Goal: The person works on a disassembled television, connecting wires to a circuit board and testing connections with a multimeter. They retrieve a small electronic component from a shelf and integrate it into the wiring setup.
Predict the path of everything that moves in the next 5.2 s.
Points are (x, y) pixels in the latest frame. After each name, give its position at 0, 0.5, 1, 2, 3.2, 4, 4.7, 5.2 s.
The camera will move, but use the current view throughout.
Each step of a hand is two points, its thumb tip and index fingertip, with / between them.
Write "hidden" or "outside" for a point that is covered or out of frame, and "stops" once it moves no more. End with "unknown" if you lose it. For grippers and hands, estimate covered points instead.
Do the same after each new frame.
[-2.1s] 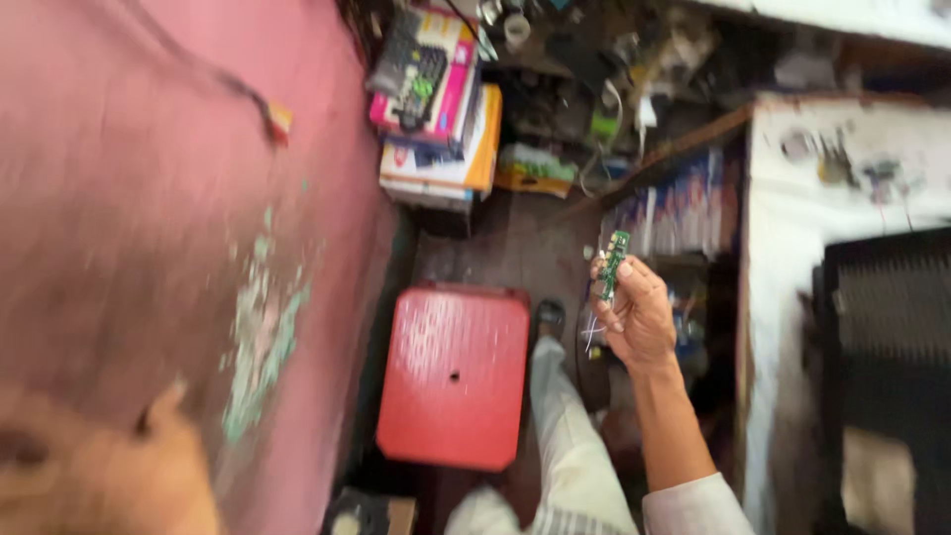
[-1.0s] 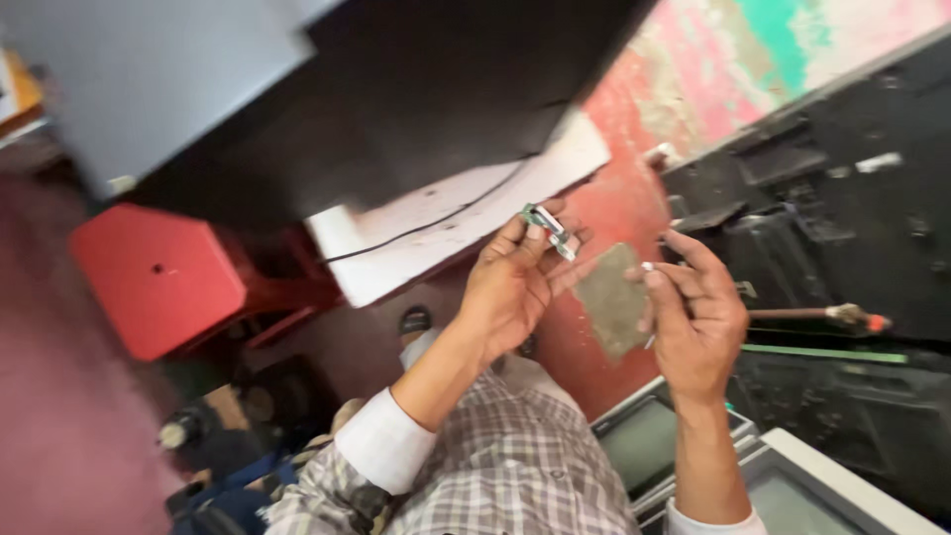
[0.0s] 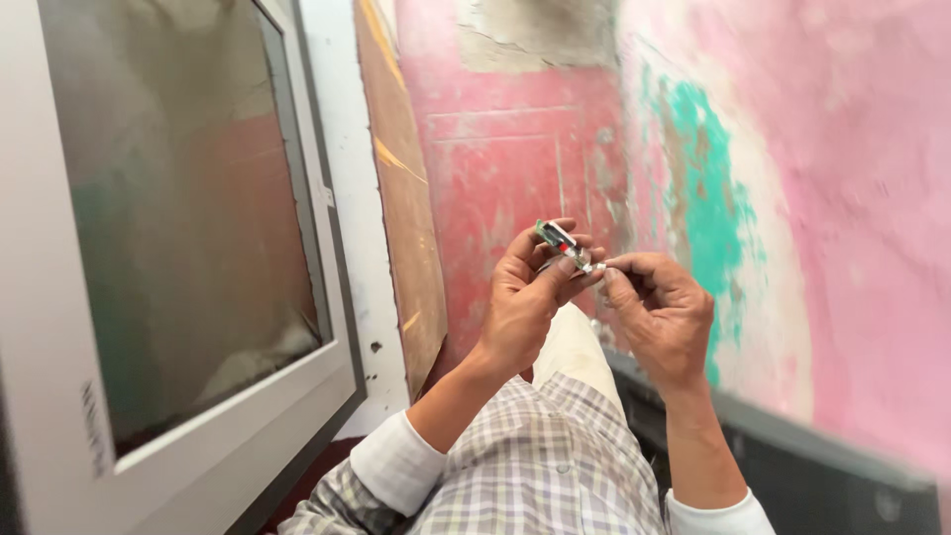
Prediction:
small green circuit board with white leads: (563, 245) outside outside outside outside outside outside outside
left hand: (570, 257)/(572, 225) outside outside outside outside outside outside outside
right hand: (612, 274)/(611, 268) outside outside outside outside outside outside outside

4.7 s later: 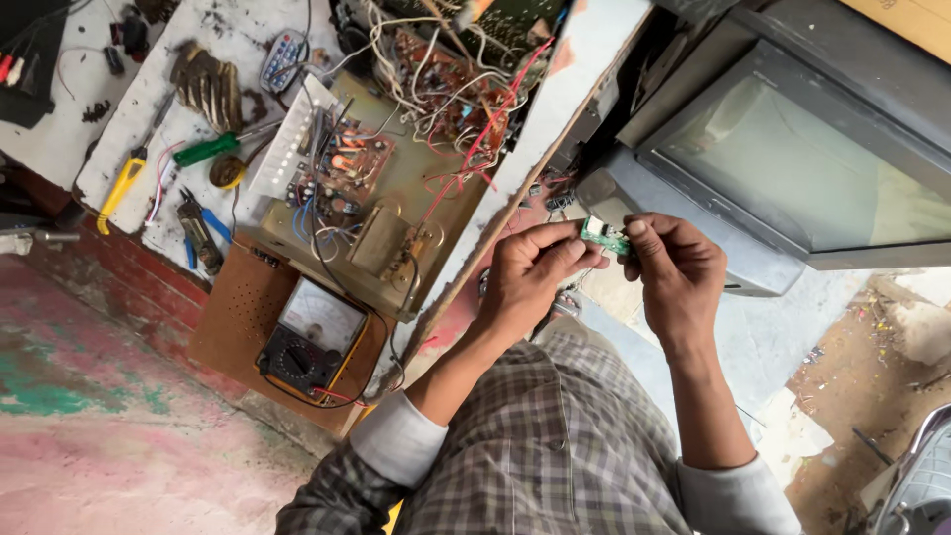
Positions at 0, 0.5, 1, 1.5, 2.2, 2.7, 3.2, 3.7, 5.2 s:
small green circuit board with white leads: (605, 236) (612, 238) (615, 223) (622, 231) (601, 242) (596, 249) (595, 260) (605, 268) (607, 263)
left hand: (580, 246)/(594, 236) (587, 243)/(600, 234) (581, 232)/(581, 228) (604, 235)/(614, 207) (582, 248)/(589, 214) (575, 240)/(583, 239) (576, 268)/(582, 249) (588, 255)/(581, 247) (589, 258)/(591, 256)
right hand: (636, 227)/(629, 224) (644, 228)/(640, 225) (637, 237)/(630, 227) (655, 224)/(637, 232) (629, 241)/(614, 236) (619, 250)/(607, 246) (617, 261)/(606, 254) (624, 273)/(612, 264) (634, 267)/(622, 261)

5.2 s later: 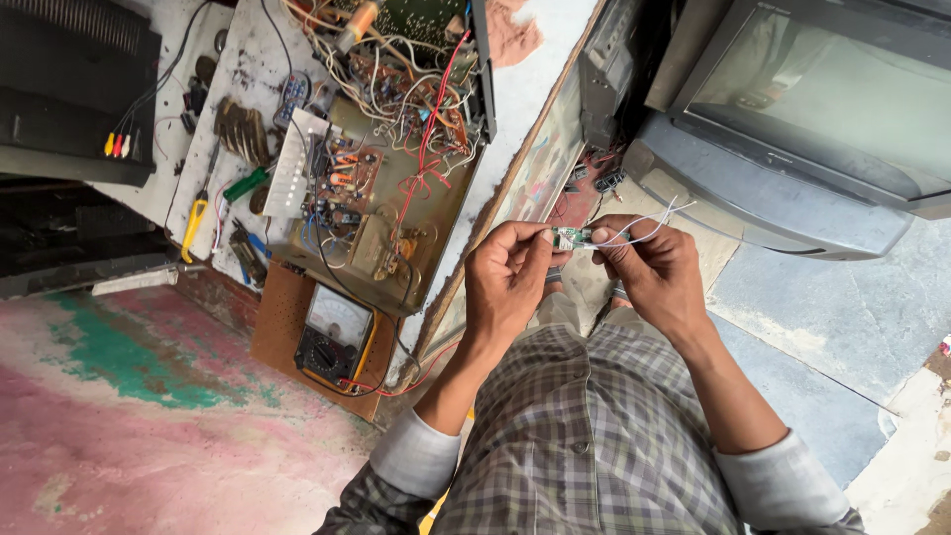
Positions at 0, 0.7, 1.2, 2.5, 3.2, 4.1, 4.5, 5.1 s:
small green circuit board with white leads: (572, 238) (565, 243) (580, 248) (573, 252) (573, 261) (562, 246) (563, 247) (565, 254)
left hand: (548, 235)/(555, 233) (539, 249)/(545, 227) (541, 250)/(545, 236) (579, 274)/(576, 236) (586, 280)/(578, 247) (541, 247)/(553, 221) (557, 258)/(562, 223) (571, 270)/(573, 232)
right hand: (601, 239)/(593, 234) (592, 242)/(582, 236) (668, 230)/(593, 228) (588, 259)/(586, 243) (592, 251)/(591, 254) (602, 252)/(605, 246) (591, 249)/(597, 244) (586, 257)/(587, 259)

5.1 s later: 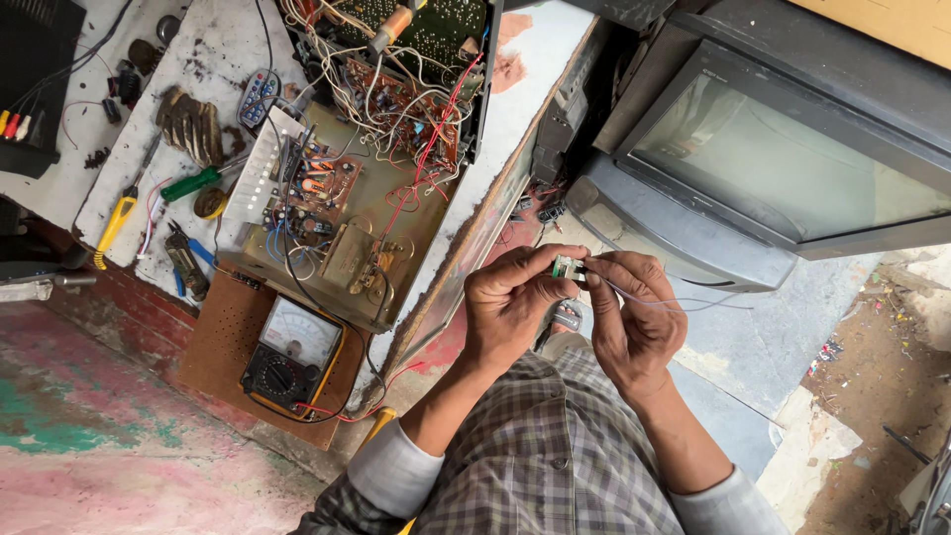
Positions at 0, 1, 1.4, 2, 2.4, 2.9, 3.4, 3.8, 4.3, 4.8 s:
small green circuit board with white leads: (569, 269) (567, 239) (562, 231) (554, 240) (549, 249) (553, 248) (558, 259) (557, 264) (516, 239) (506, 250)
left hand: (576, 285)/(575, 249) (536, 239)/(548, 220) (538, 235)/(543, 208) (530, 245)/(537, 222) (524, 253)/(531, 230) (525, 252)/(533, 235) (533, 255)/(547, 244) (530, 257)/(544, 246) (488, 236)/(500, 222) (480, 251)/(489, 237)
right hand: (589, 272)/(592, 275) (595, 262)/(608, 237) (595, 251)/(594, 233) (587, 258)/(591, 235) (583, 267)/(586, 243) (594, 267)/(602, 248) (580, 283)/(563, 290) (573, 290)/(570, 297) (595, 327)/(596, 311) (631, 274)/(622, 261)

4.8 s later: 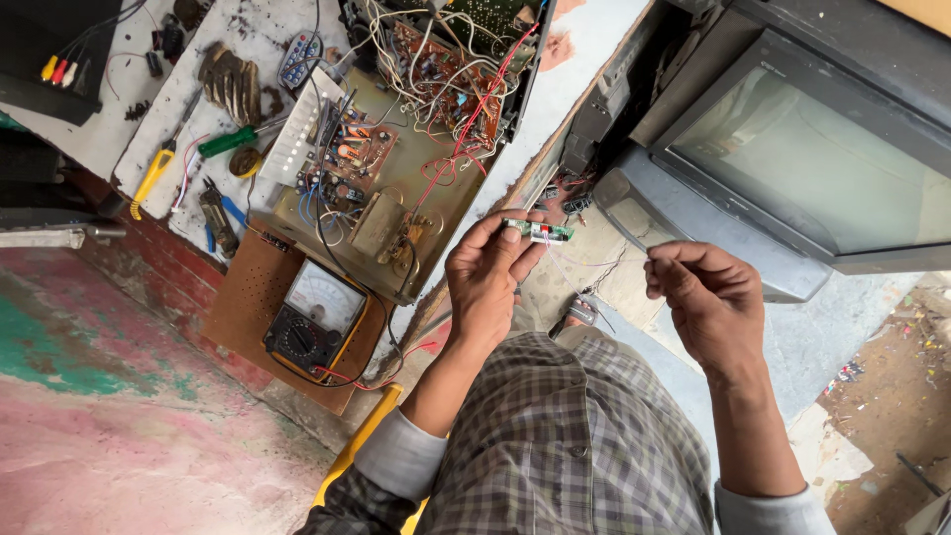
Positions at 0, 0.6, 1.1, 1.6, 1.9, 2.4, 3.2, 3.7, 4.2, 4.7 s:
small green circuit board with white leads: (539, 232) (558, 229) (547, 244) (540, 244) (523, 252) (518, 202) (517, 194) (521, 196) (512, 183) (506, 185)
red twisted wire: (459, 138) (459, 138) (459, 138) (459, 138) (459, 138) (472, 133) (478, 128) stops
left hand: (513, 231)/(523, 218) (563, 247)/(563, 216) (546, 212)/(551, 204) (515, 200)/(514, 197) (506, 193)/(504, 192) (481, 165)/(479, 159) stops
right hand: (668, 267)/(659, 253) (593, 214)/(584, 212) (658, 199)/(642, 196) (541, 294)/(533, 270) (528, 241)/(527, 232) (547, 172)/(546, 163) (529, 138)/(526, 132) (514, 118)/(515, 114) (513, 115)/(516, 111) (494, 121)/(496, 108)

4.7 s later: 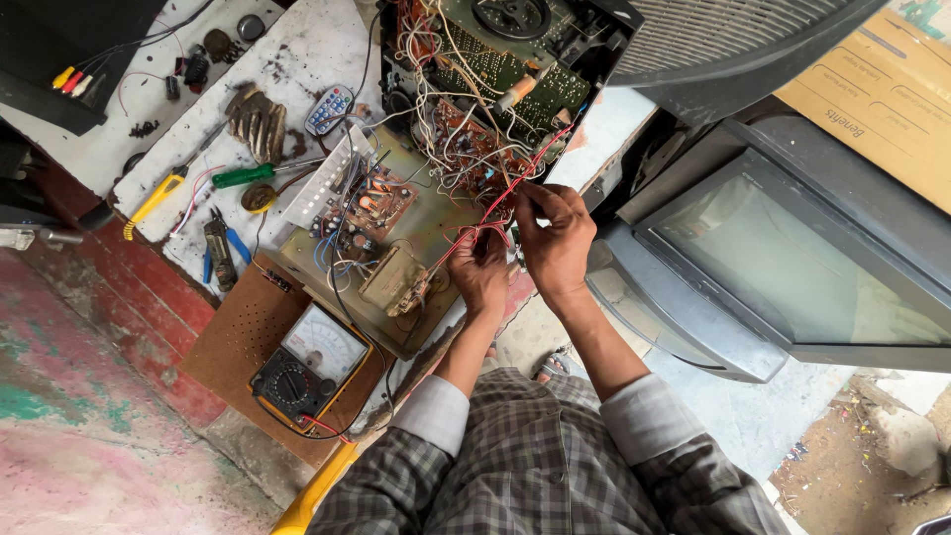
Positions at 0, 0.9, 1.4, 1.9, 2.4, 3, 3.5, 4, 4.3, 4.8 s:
small green circuit board with white leads: (519, 253) (516, 246) (522, 252) (519, 251) (518, 261) (518, 273) stops
right hand: (519, 197)/(523, 185) (520, 194)/(522, 180) (541, 194)/(537, 192) (532, 193)/(532, 194) (509, 207)/(514, 205) (512, 194)/(540, 195) (510, 195)/(547, 184) stops

